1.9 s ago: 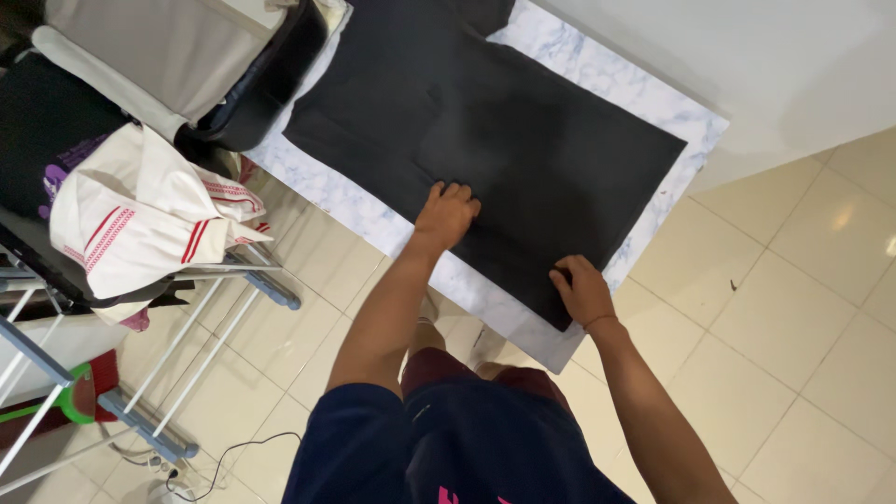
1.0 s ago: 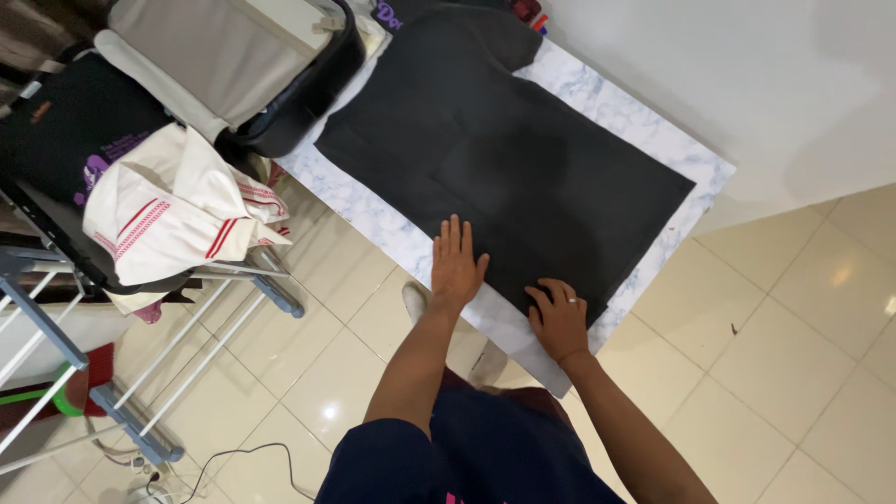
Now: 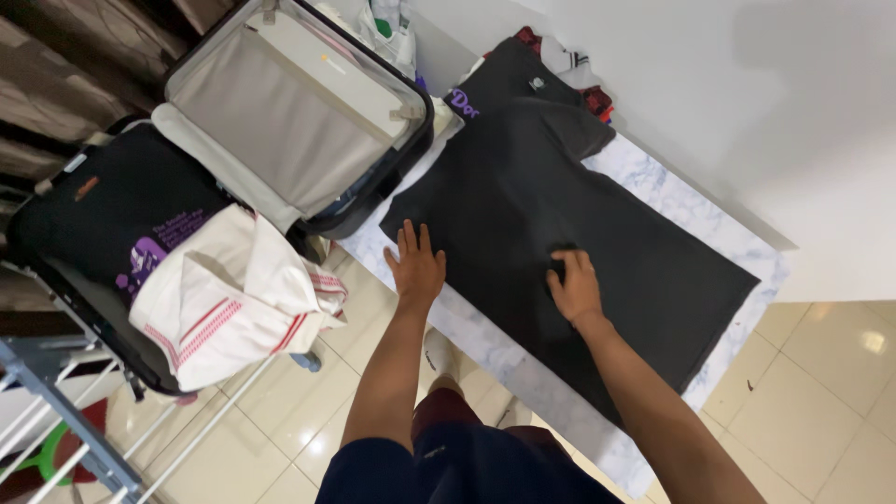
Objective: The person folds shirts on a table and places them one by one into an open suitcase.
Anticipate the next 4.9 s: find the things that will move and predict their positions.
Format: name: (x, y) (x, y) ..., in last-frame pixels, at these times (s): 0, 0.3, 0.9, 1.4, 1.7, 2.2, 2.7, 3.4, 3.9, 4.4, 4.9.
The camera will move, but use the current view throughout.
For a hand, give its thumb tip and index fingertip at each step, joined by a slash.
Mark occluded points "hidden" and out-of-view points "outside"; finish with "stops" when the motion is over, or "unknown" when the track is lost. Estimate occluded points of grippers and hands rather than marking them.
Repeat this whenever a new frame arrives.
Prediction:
black t-shirt with eye print: (563, 249) (556, 243) (561, 240) (565, 234) (554, 236) (542, 237) (547, 237) (558, 251) (552, 261) (551, 263) (551, 278)
left hand: (443, 252)/(422, 224) (423, 229)/(407, 199) (503, 181)/(488, 178) (461, 187)/(451, 173) (421, 218)/(420, 204) (420, 208)/(424, 189) (430, 196)/(431, 196) (447, 232)/(441, 199) (488, 276)/(470, 238) (491, 294)/(468, 255) (479, 308)/(456, 268)
right hand: (552, 272)/(556, 255) (514, 225)/(526, 203) (512, 228)/(524, 214) (492, 251)/(486, 237) (474, 280)/(466, 268) (459, 273)/(457, 255) (446, 280)/(450, 248) (447, 282)/(451, 249) (485, 339)/(504, 307) (565, 405)/(589, 381) (562, 416)/(582, 391)

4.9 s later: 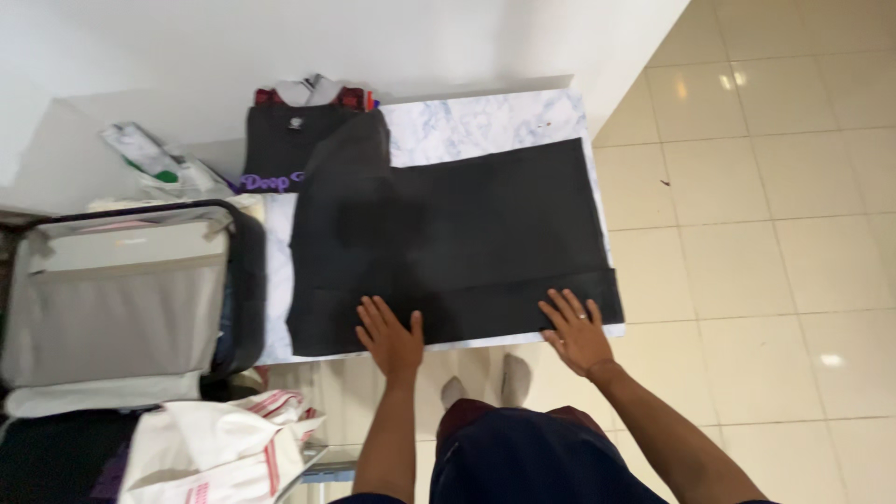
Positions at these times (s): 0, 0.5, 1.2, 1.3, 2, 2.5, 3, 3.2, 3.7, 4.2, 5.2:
black t-shirt with eye print: (448, 241) (444, 244) (443, 238) (443, 238) (460, 235) (459, 249) (461, 269) (462, 271) (474, 281) (454, 276) (449, 276)
left hand: (416, 311)/(374, 297) (391, 313)/(365, 290) (375, 273)/(359, 249) (368, 262)/(353, 240) (333, 178)/(324, 173) (321, 192)/(319, 187) (328, 255)/(322, 250) (336, 266)/(328, 250) (342, 275)/(342, 268) (330, 324)/(333, 302) (334, 301)/(333, 296)
right hand: (541, 334)/(541, 302) (546, 300)/(587, 266) (546, 272)/(575, 234) (539, 263)/(552, 233) (497, 181)/(490, 155) (517, 200)/(519, 187) (519, 246)/(510, 231) (502, 250)/(507, 241) (405, 256)/(415, 243) (425, 317)/(410, 305) (411, 279)/(422, 271)

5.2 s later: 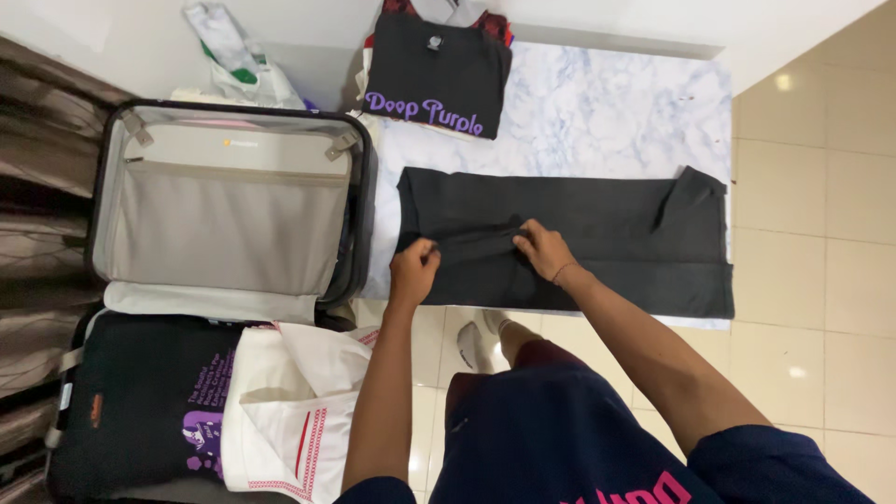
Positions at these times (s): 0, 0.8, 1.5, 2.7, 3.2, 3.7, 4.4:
black t-shirt with eye print: (563, 242) (561, 230) (565, 245) (556, 252) (567, 260) (576, 265) (581, 261)
left hand: (438, 251)/(434, 245) (420, 179)/(420, 162) (475, 225)/(461, 195) (575, 274)/(579, 263) (585, 280)/(579, 275) (607, 287)/(601, 265) (485, 272)/(492, 259)
right hand: (515, 239)/(524, 232) (478, 206)/(479, 187) (509, 231)/(507, 212) (712, 253)/(712, 238) (712, 294)/(714, 289) (691, 303)/(692, 285) (628, 302)/(618, 290)

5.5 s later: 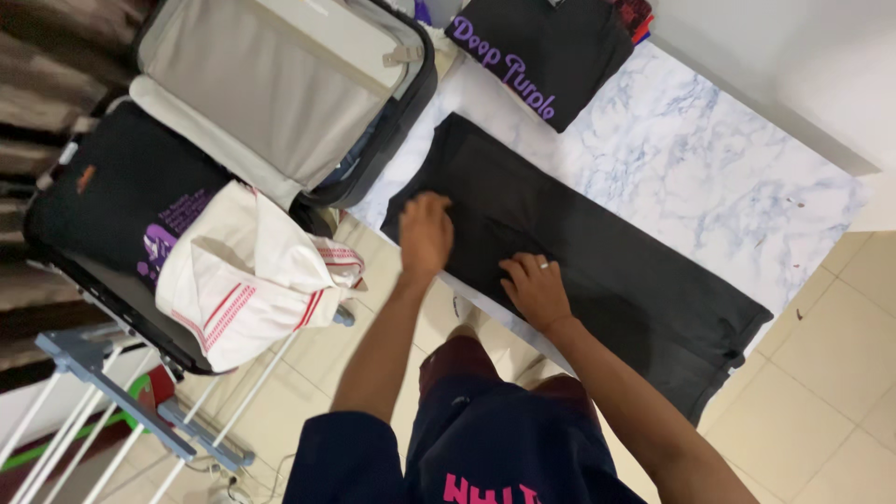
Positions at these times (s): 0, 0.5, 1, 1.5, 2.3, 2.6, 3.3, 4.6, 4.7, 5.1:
black t-shirt with eye print: (567, 263) (588, 254) (591, 252) (602, 269) (619, 283) (619, 286) (604, 283) (570, 249) stops
left hand: (445, 219)/(448, 203) (506, 248)/(478, 221) (575, 277)/(541, 248) (586, 276)/(593, 249) (595, 269)/(602, 261) (598, 268)/(598, 264) (632, 261)/(617, 224) (472, 211)/(461, 182) (472, 209)/(459, 181) (469, 198)/(456, 172)
right hand: (506, 282)/(506, 262) (583, 342)/(572, 311) (604, 352)/(597, 314) (681, 344)/(677, 328) (740, 356)/(738, 347) (745, 358)/(741, 358) (699, 335)/(710, 302) (486, 240)/(480, 216) stops

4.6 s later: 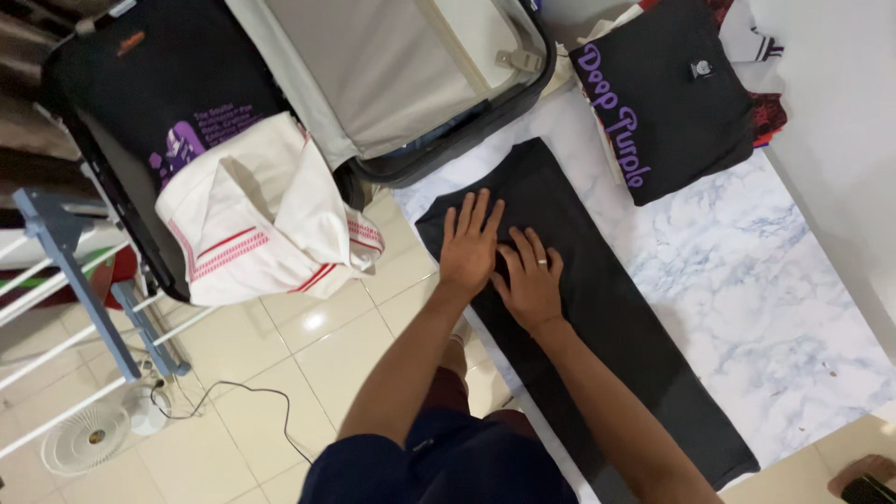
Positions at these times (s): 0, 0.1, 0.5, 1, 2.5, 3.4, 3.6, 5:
black t-shirt with eye print: (581, 329) (583, 330) (586, 330) (570, 319) (589, 377) (596, 377) (589, 361) (569, 332)
left hand: (494, 239)/(497, 202) (496, 236)/(497, 201) (497, 223)/(497, 189) (543, 316)/(533, 275) outside/(595, 501) outside (603, 499)/(595, 494) (617, 420)/(584, 399)
right hand: (495, 277)/(501, 248) (496, 275)/(506, 242) (495, 276)/(504, 241) (532, 389)/(551, 349) (712, 478)/(692, 448) (695, 445)/(688, 442) (680, 417)/(672, 409) (621, 412)/(612, 388)

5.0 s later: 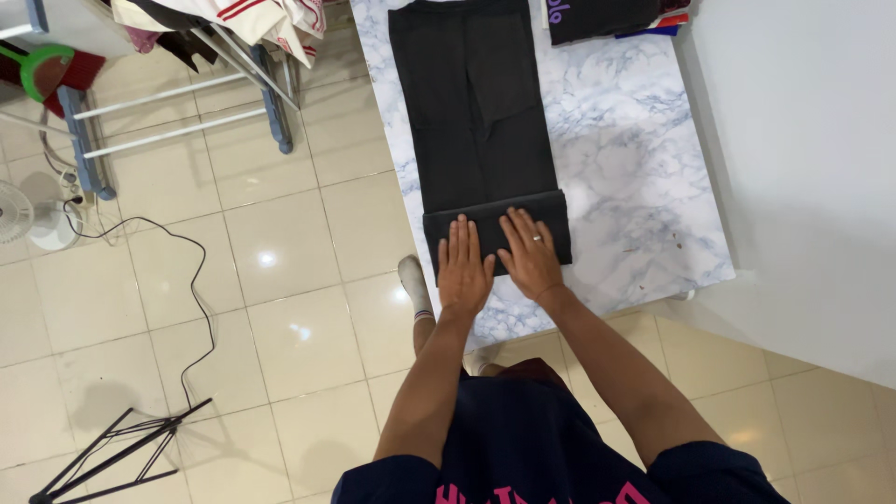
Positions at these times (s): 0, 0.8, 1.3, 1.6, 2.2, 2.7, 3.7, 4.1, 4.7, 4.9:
black t-shirt with eye print: (479, 143) (496, 144) (500, 151) (503, 178) (498, 193) (512, 212) (515, 219) (513, 196) (507, 206) (508, 219)
left hand: (492, 253)/(470, 220) (467, 276)/(467, 268) (462, 286)/(465, 260) (457, 295)/(454, 287) (436, 241)/(434, 243) (478, 267)/(471, 243) (478, 324)/(479, 297) (487, 303)/(477, 271) (441, 224)/(441, 223) (448, 223)/(440, 220)
right hand: (500, 249)/(499, 219) (559, 282)/(549, 247) (579, 264)/(565, 247) (575, 272)/(573, 260) (563, 221)/(568, 224) (569, 261)/(577, 243) (555, 323)/(558, 283) (577, 269)/(561, 253) (572, 228)/(569, 220) (576, 221)/(579, 224)

